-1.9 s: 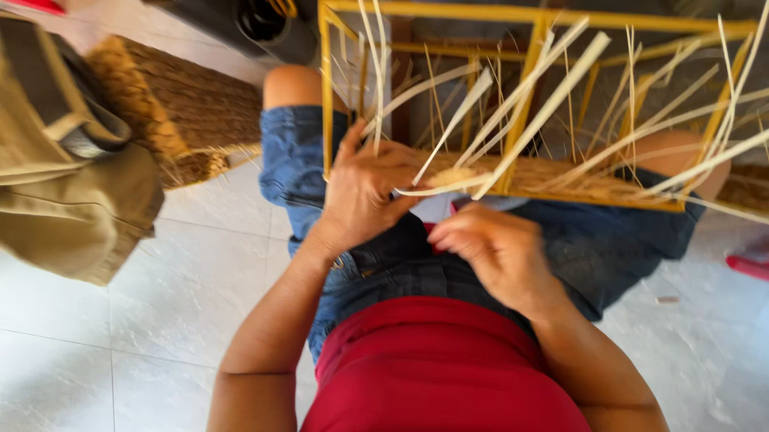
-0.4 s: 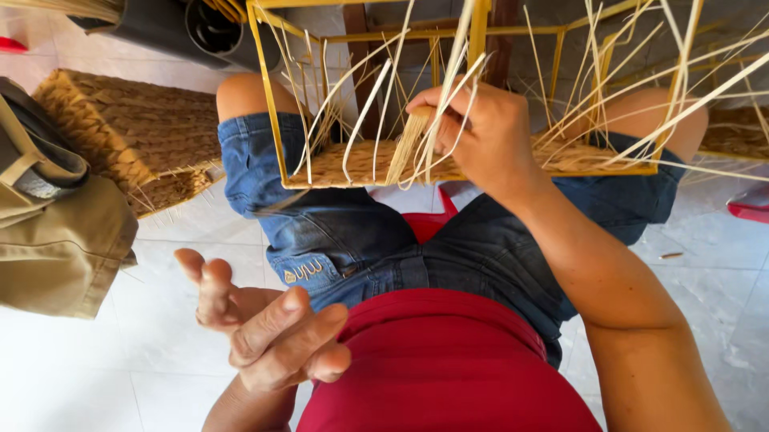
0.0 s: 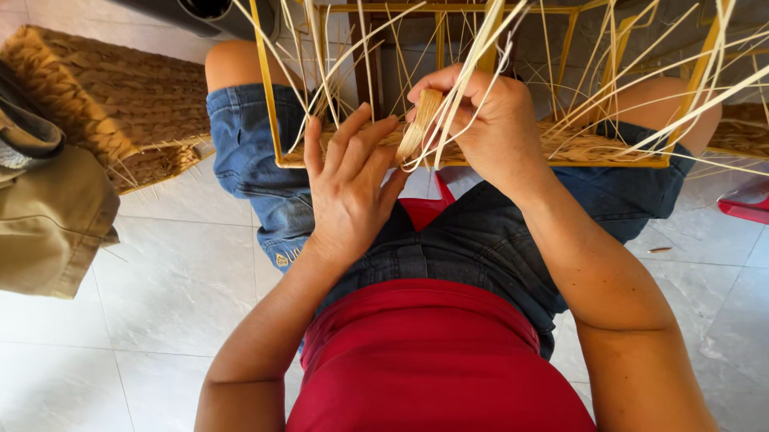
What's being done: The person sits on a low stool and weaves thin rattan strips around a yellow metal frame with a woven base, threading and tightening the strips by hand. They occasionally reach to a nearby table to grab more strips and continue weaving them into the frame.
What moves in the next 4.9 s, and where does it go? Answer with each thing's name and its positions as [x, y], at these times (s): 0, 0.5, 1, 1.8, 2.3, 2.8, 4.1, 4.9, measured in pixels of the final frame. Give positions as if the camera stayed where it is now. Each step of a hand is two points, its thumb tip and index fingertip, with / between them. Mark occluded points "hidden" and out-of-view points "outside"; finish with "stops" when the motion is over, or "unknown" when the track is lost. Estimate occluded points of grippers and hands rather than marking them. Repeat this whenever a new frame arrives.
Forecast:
flat tan weaving strip: [419, 122] [415, 127] [413, 132] [401, 135] [422, 218] [424, 177] [437, 52] [417, 137]
left hand: [402, 170]/[395, 148] [398, 167]/[391, 160] [403, 167]/[389, 162] [388, 159]/[390, 154] [395, 158]/[389, 153] [396, 159]/[402, 145] [410, 131]/[401, 136] [407, 174]/[399, 152]
right hand: [420, 99]/[414, 94] [419, 104]/[411, 99] [419, 100]/[413, 96] [445, 190]/[442, 178] [446, 260]/[448, 269] [434, 193]/[432, 203] [447, 153]/[414, 139] [426, 118]/[412, 111]

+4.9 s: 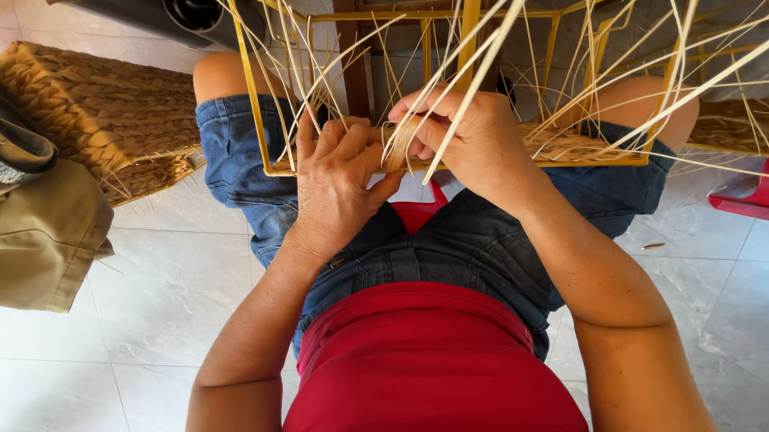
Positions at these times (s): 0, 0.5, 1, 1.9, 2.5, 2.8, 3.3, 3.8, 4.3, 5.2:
flat tan weaving strip: [402, 138] [400, 138] [404, 150] [409, 223] [410, 169] [401, 88] [409, 135] [415, 143] [399, 166] [404, 159]
left hand: [395, 174]/[386, 153] [388, 173]/[379, 150] [395, 163]/[382, 160] [399, 162]/[379, 151] [400, 173]/[394, 158] [397, 153]/[389, 156] [398, 166]/[394, 154] [403, 173]/[396, 157] [396, 175]/[390, 154] [392, 156]/[386, 150]
right hand: [410, 119]/[396, 113] [407, 123]/[390, 114] [431, 186]/[429, 178] [406, 204]/[402, 229] [430, 190]/[433, 179] [436, 176]/[437, 170] [412, 111]/[397, 100] [423, 132]/[413, 121] [417, 156]/[405, 141] [417, 184]/[410, 205]

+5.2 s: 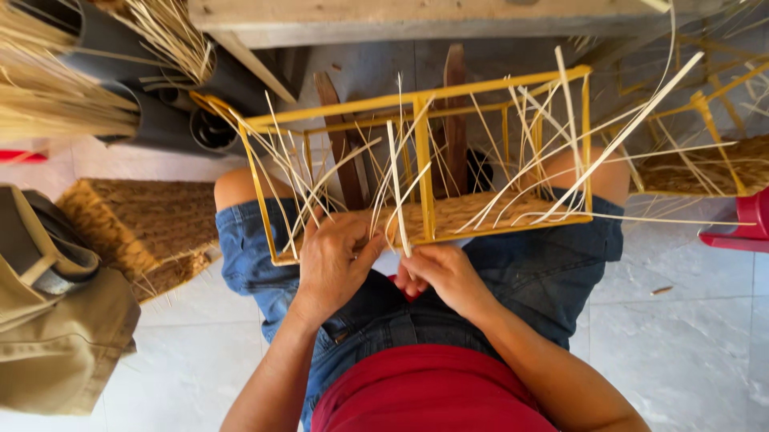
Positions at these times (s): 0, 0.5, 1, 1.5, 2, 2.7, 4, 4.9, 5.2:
yellow metal basket frame with woven base: [423, 168] [425, 164] [423, 170] [423, 163] [425, 163] [423, 164] [431, 177] stops
flat tan weaving strip: [394, 240] [412, 247] [400, 257] [395, 241] [399, 210] [396, 221] [404, 244] [409, 244] [412, 239]
left hand: [383, 239]/[377, 235] [387, 236]/[382, 232] [388, 247]/[392, 238] [391, 237]/[385, 231] [396, 220]/[390, 216] [401, 236]/[389, 227] [399, 249]/[384, 241] [406, 251]/[395, 239] [407, 247]/[395, 236]
right hand: [409, 260]/[406, 279] [421, 261]/[422, 262] [407, 278]/[414, 301] [412, 244]/[411, 233] [416, 223]/[391, 209] [408, 223]/[406, 215] [410, 237]/[406, 224] [439, 252]/[434, 240] [414, 264]/[409, 279]

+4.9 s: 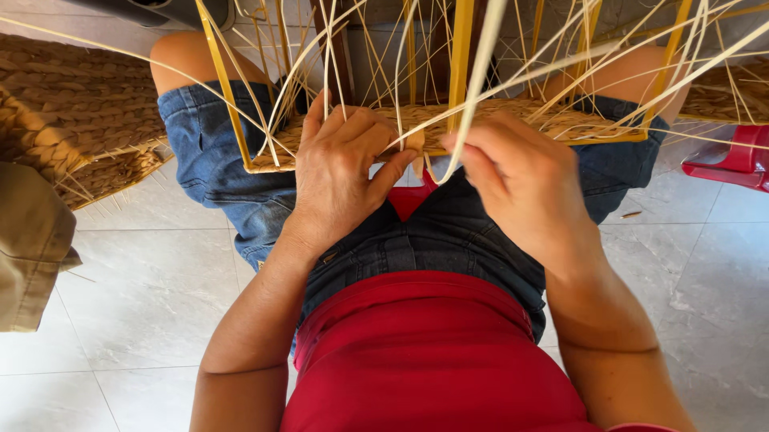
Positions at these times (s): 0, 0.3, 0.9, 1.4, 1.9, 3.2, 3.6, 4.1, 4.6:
flat tan weaving strip: [415, 146] [417, 141] [419, 181] [424, 90] [426, 145] [419, 154] [435, 152] [441, 174] [439, 132]
left hand: [410, 155]/[399, 139] [412, 150]/[398, 135] [414, 165]/[420, 146] [419, 132]/[408, 137] [417, 222]/[399, 208] [417, 158]/[409, 146] [417, 143]/[409, 143] [421, 165]/[434, 152] [432, 146]/[413, 150]
right hand: [454, 158]/[449, 143] [416, 172]/[407, 189] [438, 206]/[422, 210] [438, 127]/[422, 113] [442, 134]/[433, 125] [433, 147]/[435, 140] [461, 172]/[464, 161] [449, 186]/[446, 209] [468, 141]/[456, 126]

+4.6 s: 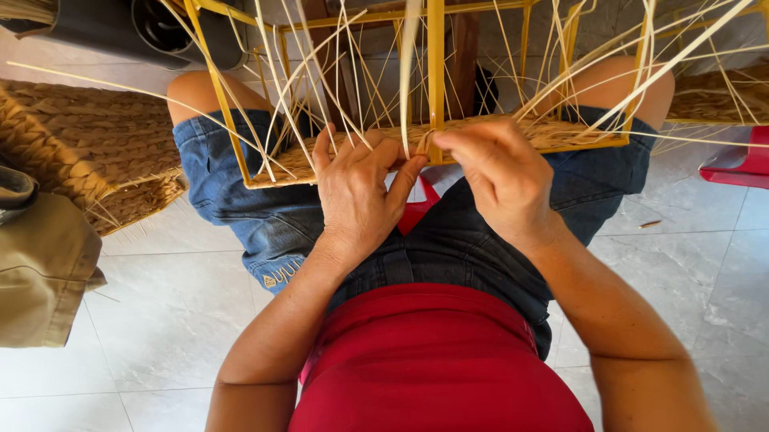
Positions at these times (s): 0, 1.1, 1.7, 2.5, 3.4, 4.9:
yellow metal basket frame with woven base: [435, 78] [434, 91] [433, 87] [429, 73] [428, 53] [421, 53]
flat tan weaving strip: [424, 144] [416, 166] [420, 164] hidden hidden hidden
left hand: [420, 158]/[402, 163] [414, 167]/[393, 149] [420, 157]/[407, 159] [415, 167]/[410, 156] [367, 140]/[350, 102] outside
right hand: [451, 151]/[436, 137] [420, 155]/[419, 158] [456, 176]/[453, 166] [423, 175]/[413, 193] [410, 158]/[425, 154] [405, 144]/[422, 134]

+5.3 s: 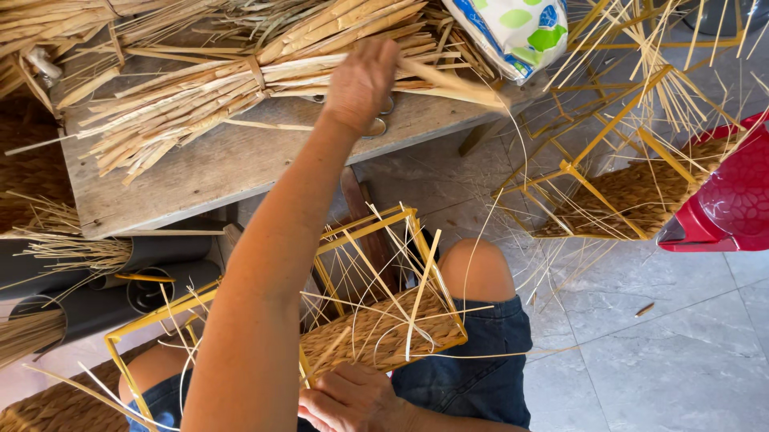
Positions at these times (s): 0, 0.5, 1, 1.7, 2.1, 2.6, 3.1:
yellow metal basket frame with woven base: [306, 324] [302, 334] [283, 370] [275, 384] [293, 360] [295, 359] [297, 355]
long tan weaving strip: [439, 79] [593, 157] [421, 417] outside [451, 405] [451, 404] [434, 419]
left hand: [406, 32]/[408, 33] [583, 132]/[604, 108] outside outside [307, 424]/[303, 425] [298, 431]/[301, 424] [314, 419]/[303, 418]
right hand: [302, 405]/[304, 398] [302, 411]/[303, 400] [352, 431]/[338, 379] outside [460, 415]/[448, 406] [443, 390]/[447, 387] [407, 431]/[405, 414]

